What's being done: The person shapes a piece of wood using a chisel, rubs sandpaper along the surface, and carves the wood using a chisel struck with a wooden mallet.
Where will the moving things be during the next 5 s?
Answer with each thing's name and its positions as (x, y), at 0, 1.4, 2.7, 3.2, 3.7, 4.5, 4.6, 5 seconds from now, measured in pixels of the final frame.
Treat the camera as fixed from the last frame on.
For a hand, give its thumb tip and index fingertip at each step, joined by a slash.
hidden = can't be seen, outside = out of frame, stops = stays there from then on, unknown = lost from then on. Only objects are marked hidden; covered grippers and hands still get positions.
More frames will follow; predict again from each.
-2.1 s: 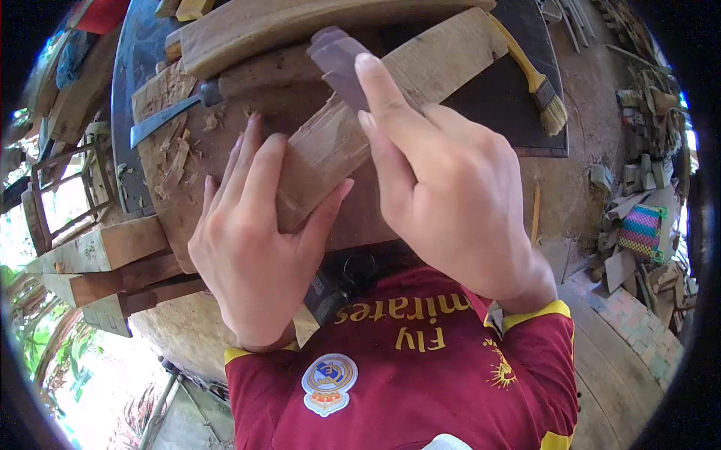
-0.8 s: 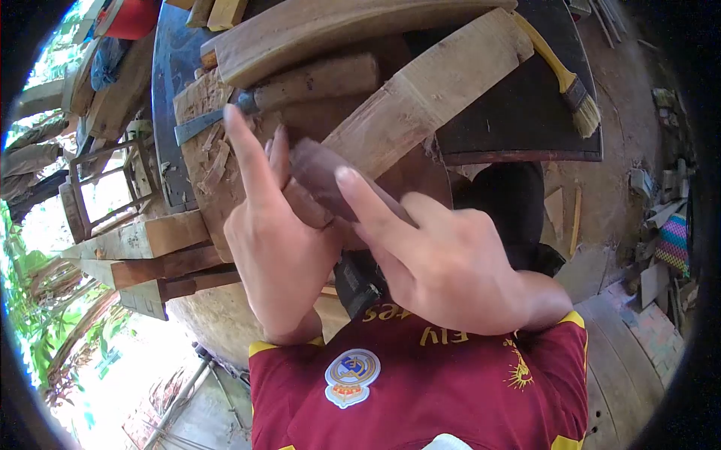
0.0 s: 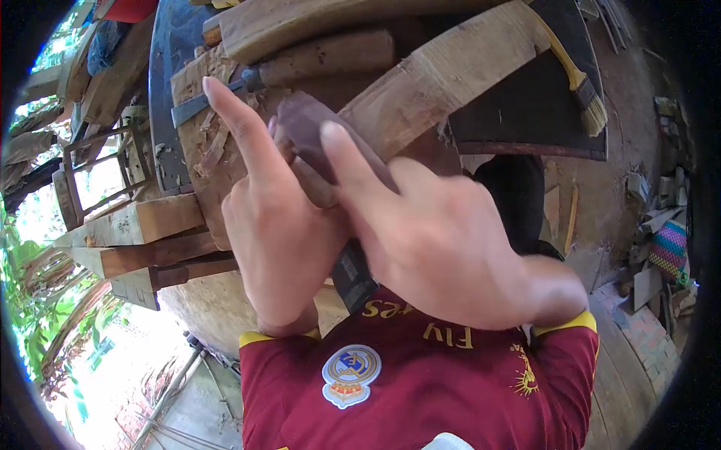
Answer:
notched wooden workpiece: (411, 99) (419, 91) (392, 94) (415, 101) (426, 99) (420, 102) (410, 104) (460, 103)
dark sandpaper block: (319, 141) (579, 127) (564, 2) stops
left hand: (335, 170)/(203, 93) (371, 196)/(299, 132) (301, 174)/(278, 140) (316, 189)/(272, 125) (466, 199)/(428, 99) (463, 197)/(416, 92) (443, 201)/(392, 102) (454, 215)/(450, 101)
right hand: (367, 217)/(338, 143) (574, 176)/(597, 105) (577, 86)/(587, 41) (542, 98)/(549, 38) (538, 107)/(561, 51) (532, 109)/(565, 55) (530, 112)/(560, 54) (563, 123)/(585, 54)

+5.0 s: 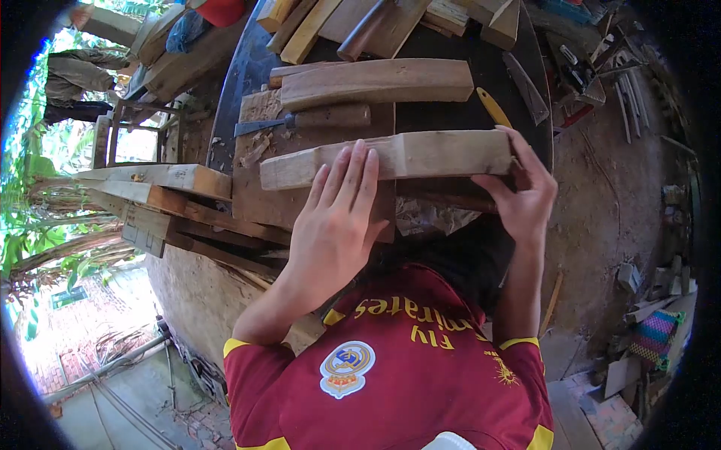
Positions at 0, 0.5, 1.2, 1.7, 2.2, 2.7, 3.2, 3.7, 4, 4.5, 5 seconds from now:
notched wooden workpiece: (389, 156) (423, 162) (371, 172) (340, 183) (319, 173) (301, 170) (298, 173) (309, 172) stops
wide chisel with thick wooden handle: (310, 118) (310, 118) (310, 118) (310, 118) (310, 118) (310, 118) (299, 123) (329, 92) (344, 120) (244, 131) (278, 72)
left hand: (380, 224)/(374, 152) (397, 188)/(393, 116) (373, 198)/(357, 177) (377, 231)/(365, 199) (380, 232)/(351, 164) (369, 227)/(333, 164) (371, 232)/(335, 169) (370, 240)/(347, 196) (368, 237)/(348, 209) (353, 230)/(337, 209) (392, 140)/(387, 79)
right hand: (472, 176)/(501, 125) (546, 205)/(595, 117) (484, 231)/(482, 184) (437, 152)/(434, 142) (393, 158)/(423, 124) (358, 132)/(369, 103) (350, 133)/(357, 103) (464, 72)/(478, 25) (514, 97)/(513, 23) (357, 73)/outside (227, 117)/outside

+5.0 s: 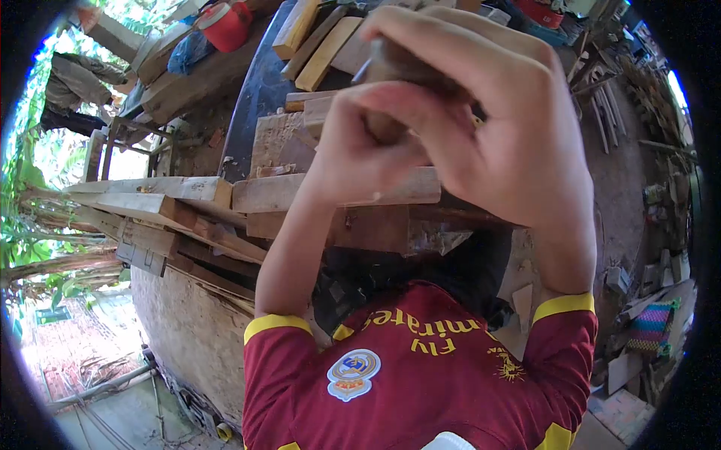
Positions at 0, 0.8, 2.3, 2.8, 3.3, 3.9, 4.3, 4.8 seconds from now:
notched wooden workpiece: (295, 192) (295, 192) (295, 192) (329, 179) (333, 173) (325, 181) stops
wide chisel with thick wooden handle: (394, 84) (355, 96) (289, 100) (319, 205) (311, 199) (251, 151) (268, 145) (269, 139)
curved wooden block mallet: (319, 114) (409, 116) (462, 146) (465, 142) stops
left hand: (437, 147)/(433, 103) (420, 107)/(399, 123) (361, 132)/(331, 149) (315, 213)/(320, 168) (311, 206)/(317, 166) (254, 123)/(287, 123) (256, 119)/(298, 125) (312, 114)/(305, 139)
right hand: (376, 103)/(375, 13) (418, 136)/(429, 106) (444, 215)/(459, 171) (444, 210)/(459, 170) (443, 206)/(458, 166) (447, 208)/(460, 166) stops

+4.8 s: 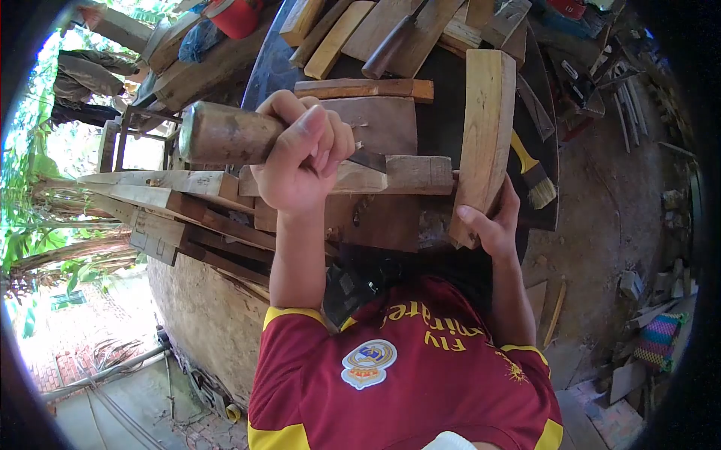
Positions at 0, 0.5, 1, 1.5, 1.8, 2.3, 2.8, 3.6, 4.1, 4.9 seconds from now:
wide chisel with thick wooden handle: (265, 139) (265, 128) (337, 84) (441, 70) (455, 70) (491, 99) (470, 132) (279, 103) (480, 124) (474, 144)
curved wooden block mallet: (486, 139) (482, 140) (604, 81) (648, 64) (595, 82) (601, 86) (663, 176) (658, 215) (681, 237) hidden
left hand: (304, 116)/(299, 142) (306, 108)/(294, 135) (402, 95)/(386, 112) (459, 98)/(441, 108) (468, 101)/(450, 108) (499, 122)/(489, 108) (493, 141)/(485, 128) (338, 93)/(327, 124) (490, 142)/(475, 122) (498, 160)/(486, 137)
right hand: (462, 208)/(477, 162) (462, 211)/(476, 164) (564, 154)/(602, 117) unknown

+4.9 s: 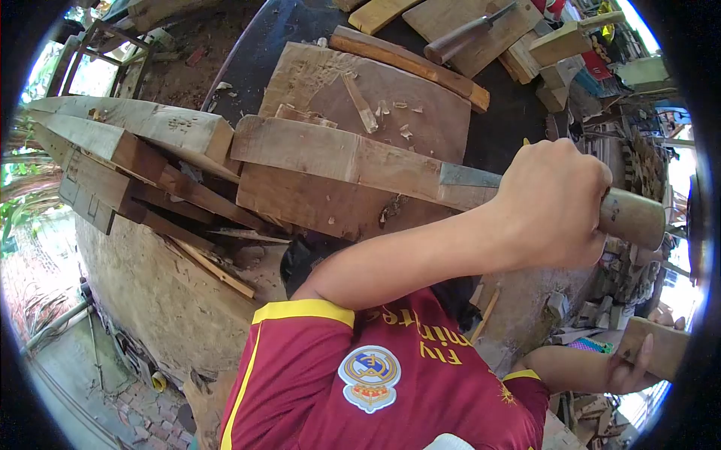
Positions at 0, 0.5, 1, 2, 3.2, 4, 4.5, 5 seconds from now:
wide chisel with thick wooden handle: (563, 202) (568, 204) (560, 201) (561, 224) (551, 188) (548, 186) (546, 191) (543, 188)
curved wooden block mallet: (656, 349) (655, 343) (646, 300) (633, 298) (644, 233) (603, 233) (619, 243) (614, 285)
left hand: (581, 229)/(576, 203) (579, 228)/(574, 207) (576, 223)/(571, 203) (566, 246)/(567, 228) (574, 204)/(569, 186) (569, 203)/(563, 185) (561, 203)/(557, 189) (557, 201)/(557, 186)

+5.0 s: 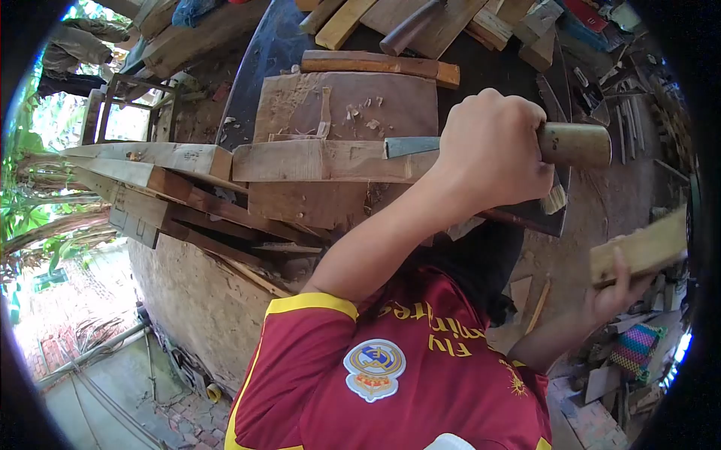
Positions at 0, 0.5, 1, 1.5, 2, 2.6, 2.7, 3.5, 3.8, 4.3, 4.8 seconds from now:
wide chisel with thick wooden handle: (513, 144) (507, 144) (515, 138) (495, 146) (489, 144) (480, 138) (482, 140) (521, 171) (530, 185) (541, 189) (519, 170)
curved wooden block mallet: (644, 250) (611, 171) (604, 178) (632, 219) (607, 199) (598, 195) (594, 187) (644, 231) (656, 310) (666, 315) (678, 204)
left hand: (533, 154)/(530, 137) (530, 146)/(523, 131) (533, 148)/(518, 134) (522, 154)/(512, 142) (513, 147)/(505, 135) (508, 146)/(498, 135) (507, 147)/(497, 135) (532, 188)/(524, 174) (542, 204)/(530, 186) (546, 214)/(534, 189) (539, 192)/(525, 170)
right hand: (612, 249)/(641, 237) (585, 234)/(620, 222) (570, 245)/(606, 222) (592, 243)/(621, 231) (565, 234)/(604, 224) (558, 241)/(592, 214) (541, 243)/(579, 213) (596, 282)/(633, 249) (647, 308)/(676, 281) (649, 315)/(683, 283) (619, 263)/(672, 257)

